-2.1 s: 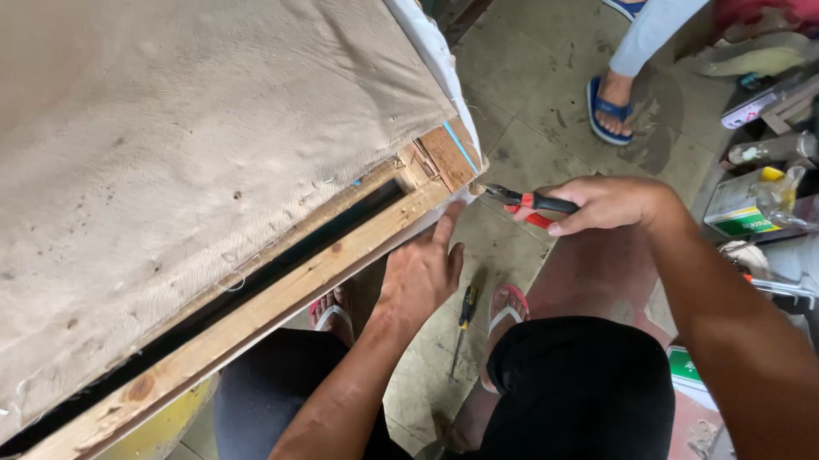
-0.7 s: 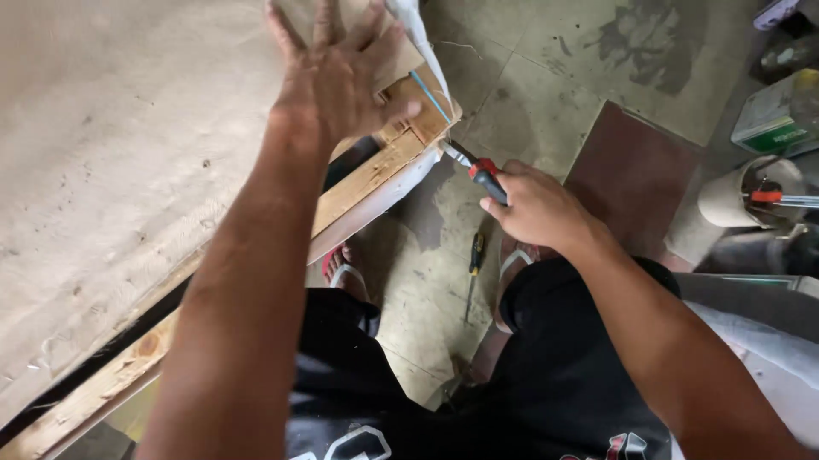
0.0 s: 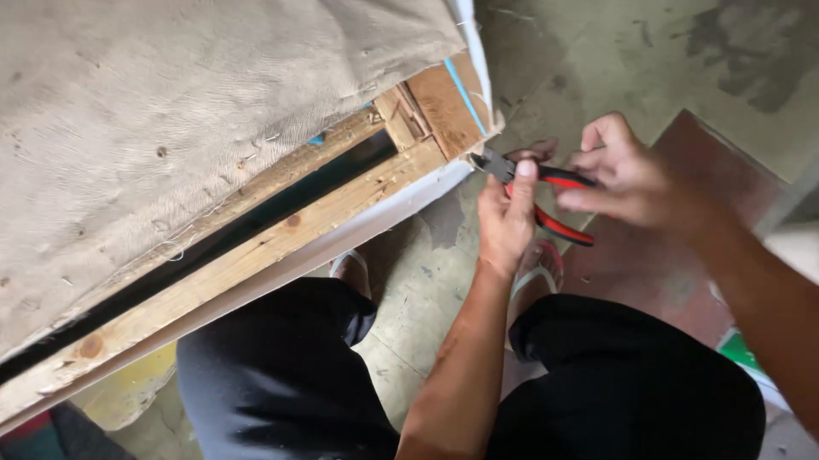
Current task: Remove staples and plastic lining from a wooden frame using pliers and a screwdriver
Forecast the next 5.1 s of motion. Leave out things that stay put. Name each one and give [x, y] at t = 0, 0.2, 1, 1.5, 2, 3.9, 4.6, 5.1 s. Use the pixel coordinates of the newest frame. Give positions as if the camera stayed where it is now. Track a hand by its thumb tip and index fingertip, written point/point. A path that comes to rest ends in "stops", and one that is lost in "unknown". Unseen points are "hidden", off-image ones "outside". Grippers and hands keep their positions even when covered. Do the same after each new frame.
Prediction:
red and black pliers: [527, 185] [517, 178] [520, 199] [544, 224] [468, 264] [453, 289] stops
yellow and black screwdriver: [487, 274] [487, 274] [487, 274] [487, 274] [487, 274] [545, 77] [602, 108] [613, 125]
white and beige plastic lining: [397, 207] [397, 207] [376, 213] [384, 217] [402, 206] [403, 203] [405, 196] [405, 196]
left hand: [527, 160]/[549, 148] [523, 165]/[528, 155] [438, 181]/[436, 162] [456, 192]/[477, 219] [491, 161]/[493, 189] [464, 171]/[479, 217] [467, 173]/[476, 223] [473, 167]/[477, 217]
right hand: [558, 205]/[562, 158] [567, 198]/[546, 210] [559, 254]/[544, 213] [580, 274]/[545, 237] [466, 284]/[476, 273] [691, 74]/[647, 76] [744, 96]/[671, 95] [735, 121]/[690, 88]

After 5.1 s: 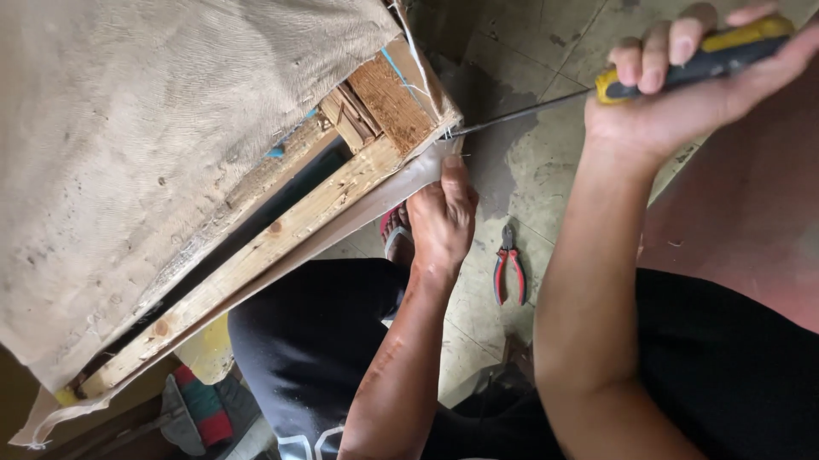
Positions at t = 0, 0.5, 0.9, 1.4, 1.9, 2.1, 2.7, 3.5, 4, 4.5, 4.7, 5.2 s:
yellow and black screwdriver: [621, 84] [576, 50] [648, 108] [634, 179] [417, 48] [483, 143] [587, 269] [472, 168] [557, 196] [540, 247] stops
white and beige plastic lining: [390, 194] [387, 197] [389, 203] [393, 199] [391, 218] [394, 217] [383, 212] [395, 206] [399, 197] [408, 199] stops
left hand: [449, 159]/[470, 209] [447, 168]/[447, 195] [455, 176]/[462, 177] [441, 169]/[450, 203] [454, 191]/[469, 234] [453, 201]/[469, 217] [433, 174]/[456, 149] [461, 163]/[469, 154] [471, 157]/[475, 141] [481, 155]/[487, 176] [481, 158]/[492, 197] [479, 156]/[486, 190]
right hand: [812, 51]/[731, 14] outside outside [798, 99]/[706, 77] outside outside/[609, 2] outside/[751, 116] [458, 146]/[472, 150] [532, 168]/[539, 184] [536, 152]/[517, 156] [484, 149]/[474, 148] [495, 159]/[485, 166]

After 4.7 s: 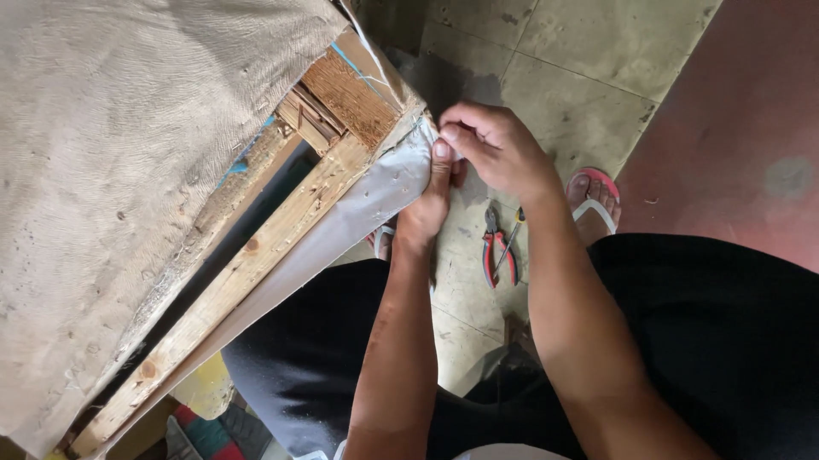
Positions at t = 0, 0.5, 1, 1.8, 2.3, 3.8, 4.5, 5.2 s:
yellow and black screwdriver: [516, 226] [516, 226] [516, 226] [529, 220] [524, 179] [536, 215] [511, 210] [511, 210]
white and beige plastic lining: [377, 192] [378, 195] [371, 196] [371, 197] [358, 202] [355, 200] [369, 197] [360, 203]
left hand: [444, 141]/[462, 179] [443, 140]/[455, 173] [438, 164]/[410, 161] [418, 191]/[407, 165] [405, 181]/[390, 165] [403, 180]/[416, 196] [443, 217]/[440, 168] [428, 231]/[420, 171]
right hand: [447, 132]/[436, 132] [458, 140]/[450, 149] [469, 192]/[474, 193] [518, 225]/[531, 221] [528, 154]/[570, 129] [515, 184]/[530, 190] [480, 267]/[502, 245] [480, 260]/[481, 253]

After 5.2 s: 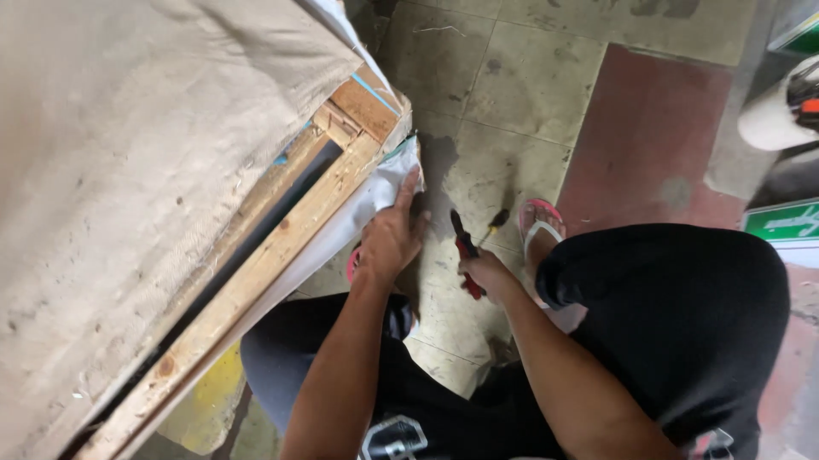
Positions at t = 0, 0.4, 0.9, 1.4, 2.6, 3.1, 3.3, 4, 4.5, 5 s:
red and black pliers: [466, 249] [437, 208] [406, 187] [451, 210] [447, 213] [425, 185] [423, 167] [452, 158] [423, 159] [432, 159]
white and beige plastic lining: [366, 202] [357, 216] [357, 215] [356, 216] [383, 190] [373, 205] [359, 207] [354, 208] [351, 217] [352, 216]
left hand: [424, 213]/[414, 168] [391, 192]/[401, 157] [382, 185]/[395, 153] [393, 172]/[396, 147] [435, 190]/[428, 218] [394, 165]/[387, 187] [391, 191]/[389, 202] [379, 189]/[384, 201] [381, 192]/[384, 200] [388, 185]/[391, 197]
right hand: [462, 268]/[461, 266] [419, 241]/[423, 220] [380, 215]/[399, 182] [446, 250]/[452, 237] [425, 233]/[453, 198] [418, 215]/[426, 192] [412, 195]/[424, 173] [437, 192]/[432, 175] [412, 177]/[424, 159] [420, 205]/[416, 189]

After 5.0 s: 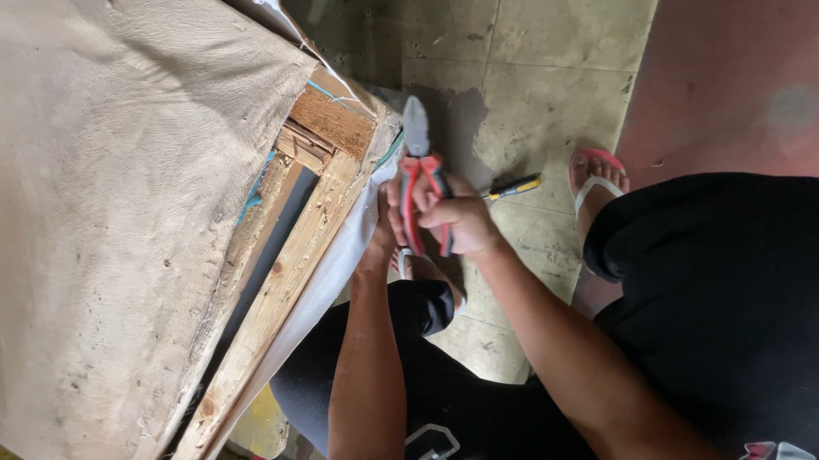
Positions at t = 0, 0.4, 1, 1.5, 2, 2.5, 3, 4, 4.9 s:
red and black pliers: [420, 171] [424, 161] [431, 180] [264, 166] [418, 192] [424, 196] [404, 186] stops
white and beige plastic lining: [358, 227] [360, 223] [368, 216] [344, 254] [361, 233] stops
left hand: [391, 187]/[399, 196] [379, 175]/[384, 182] [402, 183]/[389, 186] [402, 194]/[392, 186] [353, 196]/[375, 185] [350, 161]/[359, 169] [349, 161]/[350, 170] [363, 143]/[371, 152] [376, 146]/[376, 157]
right hand: [413, 230]/[408, 209] [413, 193]/[424, 157] [422, 227]/[429, 207] [318, 217]/[280, 176] [412, 219]/[417, 195] [417, 220]/[422, 198] [400, 219]/[407, 183] [392, 218]/[398, 188] [397, 216]/[399, 188]

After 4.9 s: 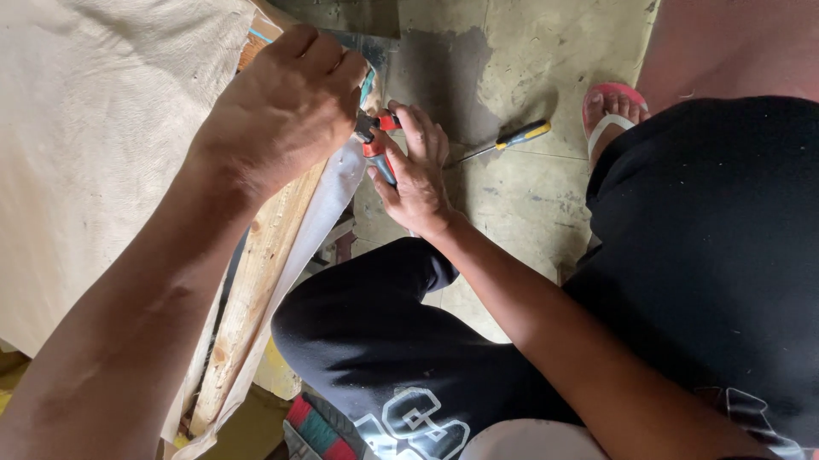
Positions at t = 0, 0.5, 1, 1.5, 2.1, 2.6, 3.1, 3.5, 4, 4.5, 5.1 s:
red and black pliers: [376, 137] [358, 130] [441, 150] [450, 100] [412, 124] [407, 133] [410, 121] [422, 146] [374, 154] [400, 150] [379, 138]
white and beige plastic lining: [335, 189] [335, 189] [335, 167] [334, 150] [346, 165] [347, 162] [369, 145] [364, 148] [343, 179] [359, 161] [348, 172]
left hand: [324, 94]/[326, 106] [352, 146]/[297, 29] [341, 122]/[302, 53] [340, 118]/[311, 31] [367, 50]/[361, 56] [375, 46]/[363, 48] [356, 40]/[363, 33] [383, 95]/[369, 52] [370, 80]/[384, 74] [377, 83]/[381, 65] [388, 98]/[389, 62]
right hand: [375, 170]/[371, 139] [381, 152]/[365, 132] [484, 190]/[461, 171] [489, 148]/[471, 136] [435, 180]/[414, 136] [448, 185]/[436, 156] [451, 165]/[433, 158] [433, 194]/[417, 156] [359, 201]/[376, 159] [382, 196]/[391, 161] [379, 188]/[378, 152]

